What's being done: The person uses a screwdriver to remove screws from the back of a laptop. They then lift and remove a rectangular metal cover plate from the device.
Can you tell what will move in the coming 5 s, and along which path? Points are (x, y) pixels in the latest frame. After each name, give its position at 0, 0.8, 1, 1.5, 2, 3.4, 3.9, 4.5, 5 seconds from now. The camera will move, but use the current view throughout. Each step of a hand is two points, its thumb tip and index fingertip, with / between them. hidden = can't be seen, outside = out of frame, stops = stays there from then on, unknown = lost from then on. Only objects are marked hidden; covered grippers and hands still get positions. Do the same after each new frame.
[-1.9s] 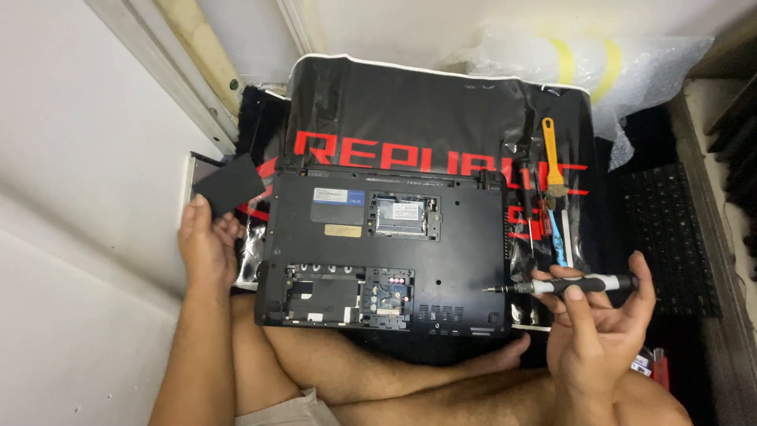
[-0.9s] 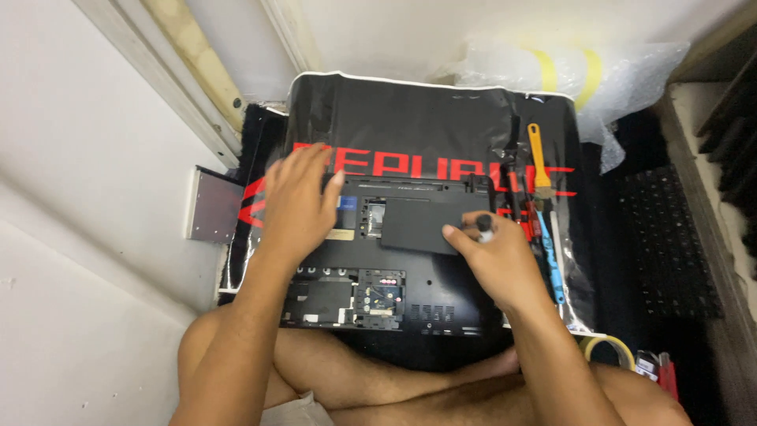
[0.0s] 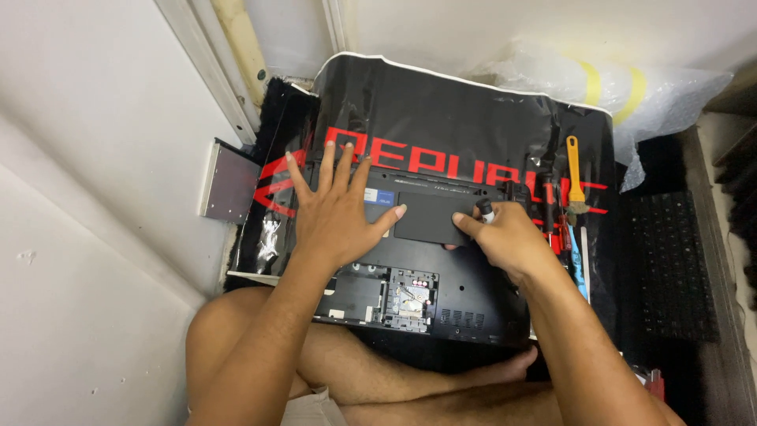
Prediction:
black and white precision screwdriver: (486, 212) (480, 206) (487, 203) (478, 215) (463, 214) (494, 198) (596, 234) (538, 229) (512, 236)
left hand: (402, 211)/(367, 162) (402, 204)/(368, 164) (401, 204)/(367, 164) (402, 203)/(368, 163) (402, 206)/(369, 163) (401, 200)/(369, 162) (403, 196)/(369, 158) (458, 261)/(450, 190) (464, 260)/(460, 192)
right hand: (453, 220)/(459, 231) (450, 221)/(473, 240) (454, 232)/(476, 234) (424, 244)/(473, 221) (422, 246)/(470, 223) (462, 222)/(471, 220) (593, 222)/(581, 220) (531, 236)/(535, 222) (504, 242)/(505, 240)

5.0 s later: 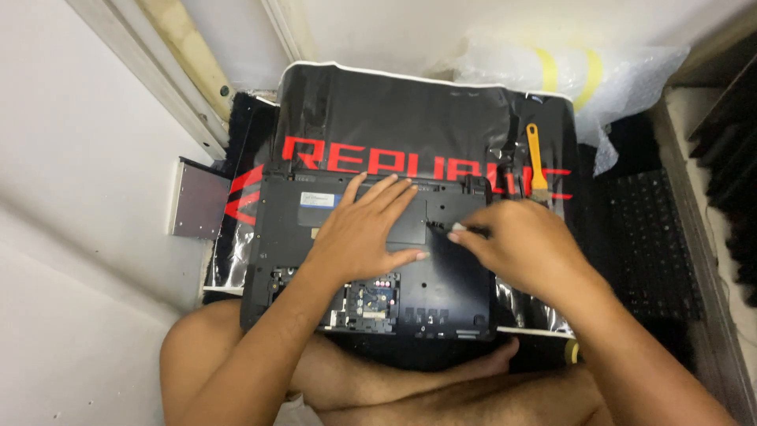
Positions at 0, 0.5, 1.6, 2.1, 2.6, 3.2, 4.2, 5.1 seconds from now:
black rectangular cover plate: (401, 221) (403, 220) (284, 190) (271, 194) (278, 190) (313, 225) (310, 219) (310, 219)
black and white precision screwdriver: (468, 230) (469, 245) (485, 252) (487, 255) (486, 250) (509, 242) (611, 242) (582, 238)
left hand: (423, 258)/(416, 190) (424, 250)/(417, 193) (255, 158)/(292, 145) (255, 161)/(290, 151) (261, 158)/(293, 150) (329, 246)/(327, 194) (469, 288)/(473, 275) (513, 302)/(511, 295)
right hand: (459, 236)/(464, 234) (461, 244)/(462, 238) (487, 258)/(489, 245) (488, 259)/(490, 246) (491, 255)/(491, 242) (518, 251)/(509, 237) (619, 238)/(664, 208) (582, 240)/(613, 205)

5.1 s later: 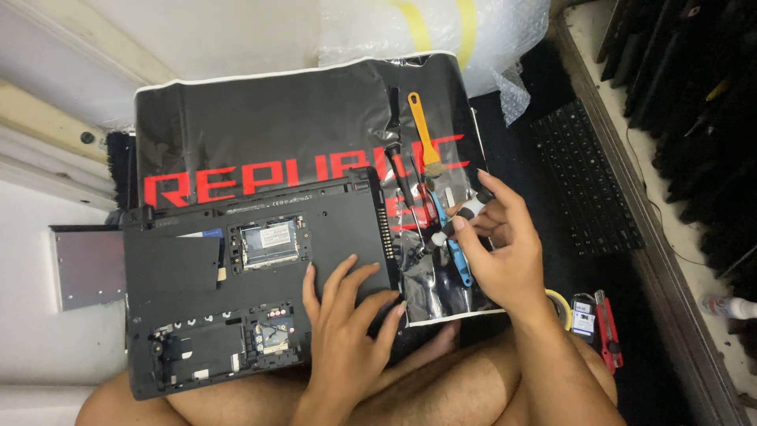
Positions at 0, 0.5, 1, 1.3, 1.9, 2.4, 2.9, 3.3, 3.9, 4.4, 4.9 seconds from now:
black rectangular cover plate: (180, 266) (180, 266) (180, 266) (180, 266) (180, 266) (180, 266) (214, 263) (248, 258) (264, 127) (251, 131) (251, 131)
black and white precision screwdriver: (458, 219) (468, 221) (476, 218) (485, 217) (497, 215) (510, 213) (501, 217) (495, 214) (490, 214) (424, 330) (417, 335)
left hand: (399, 305)/(397, 298) (427, 272)/(409, 259) (422, 265)/(418, 261) (421, 265)/(419, 261) (416, 262)/(411, 265) (257, 273)/(264, 269) (189, 260)/(184, 268) (223, 242)/(216, 253) (251, 124)/(245, 131) (337, 319)/(343, 336) (334, 325)/(343, 345)
right hand: (458, 221)/(480, 175) (474, 218)/(501, 172) (481, 217)/(516, 164) (492, 214)/(532, 166) (509, 206)/(548, 168) (520, 200)/(560, 161) (512, 205)/(549, 165) (504, 204)/(538, 162) (503, 205)/(541, 164) (441, 335)/(494, 285) (431, 338)/(474, 287)

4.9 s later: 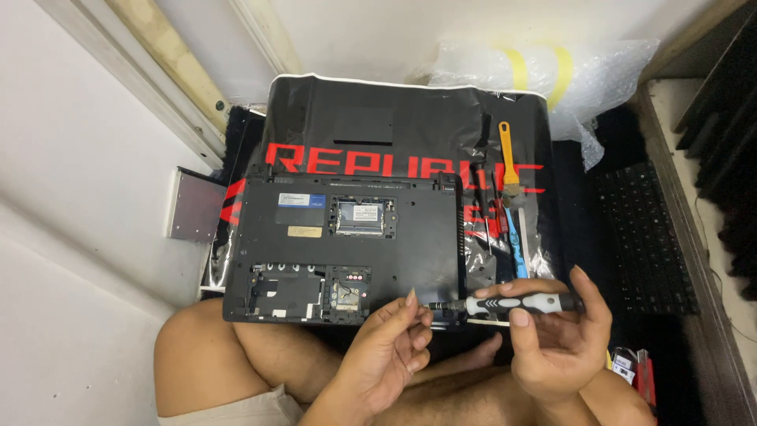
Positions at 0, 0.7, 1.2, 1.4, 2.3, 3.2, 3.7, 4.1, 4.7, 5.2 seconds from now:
black and white precision screwdriver: (506, 304) (481, 196) (440, 153) (433, 155) (419, 155) (415, 160) (411, 158) (424, 164) (421, 165) (426, 157)
left hand: (415, 294)/(418, 314) (426, 294)/(437, 275) (312, 230)/(293, 198) stops
right hand: (517, 310)/(570, 271) (482, 206)/(514, 163) (445, 164)/(450, 120) (438, 165)/(438, 122) (422, 156)/(421, 154) (414, 150)/(435, 159) (423, 152)/(416, 156) (418, 139)/(453, 157) (421, 142)/(453, 163) (434, 164)/(430, 159)

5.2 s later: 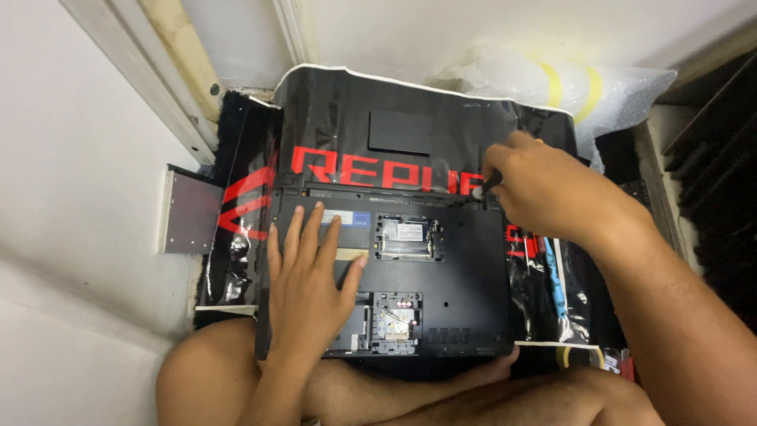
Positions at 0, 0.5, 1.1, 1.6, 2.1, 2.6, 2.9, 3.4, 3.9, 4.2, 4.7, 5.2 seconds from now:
black and white precision screwdriver: (490, 182) (483, 188) (482, 193) (529, 192) (632, 279) (599, 273) (620, 286) (603, 314) (588, 337) (539, 303) (437, 257) (392, 185)
left hand: (364, 257)/(338, 219) (364, 257)/(339, 218) (365, 259)/(340, 219) (366, 264)/(340, 227) (362, 262)/(345, 225) (374, 271)/(373, 245) (501, 338)/(500, 318) (553, 356)/(548, 336) (513, 358)/(501, 354) (461, 320)/(453, 319) (388, 279)/(376, 276) (352, 258)/(336, 226)
right hand: (502, 192)/(491, 184) (496, 184)/(493, 188) (505, 178)/(525, 205) (536, 196)/(530, 180) (622, 280)/(684, 252) (589, 277)/(624, 241) (621, 287)/(666, 251) (632, 311)/(658, 265) (605, 343)/(646, 292) (550, 311)/(605, 258) (458, 267)/(482, 206) (404, 191)/(409, 140)

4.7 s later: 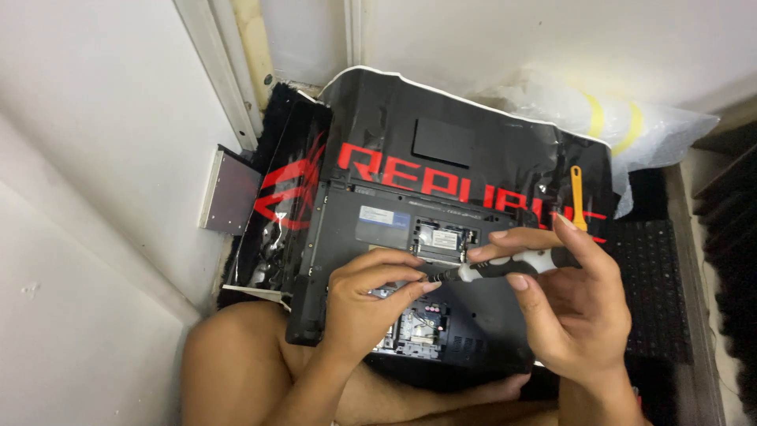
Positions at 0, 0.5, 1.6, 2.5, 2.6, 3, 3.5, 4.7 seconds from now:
black and white precision screwdriver: (503, 266) (456, 193) hidden (411, 186) (410, 183) (414, 185) (413, 185) hidden
left hand: (435, 283)/(424, 278) (397, 258)/(383, 225) (400, 261)/(386, 229) (397, 261)/(384, 228) (398, 260)/(383, 228) (397, 260)/(384, 228) (398, 258)/(385, 228) (403, 256)/(390, 226)
right hand: (520, 278)/(561, 222) (464, 199)/(483, 151) (413, 164)/(428, 174) (408, 168)/(437, 187) (445, 178)/(433, 182) (436, 167)/(444, 188) (447, 171)/(447, 185) (463, 179)/(448, 195)

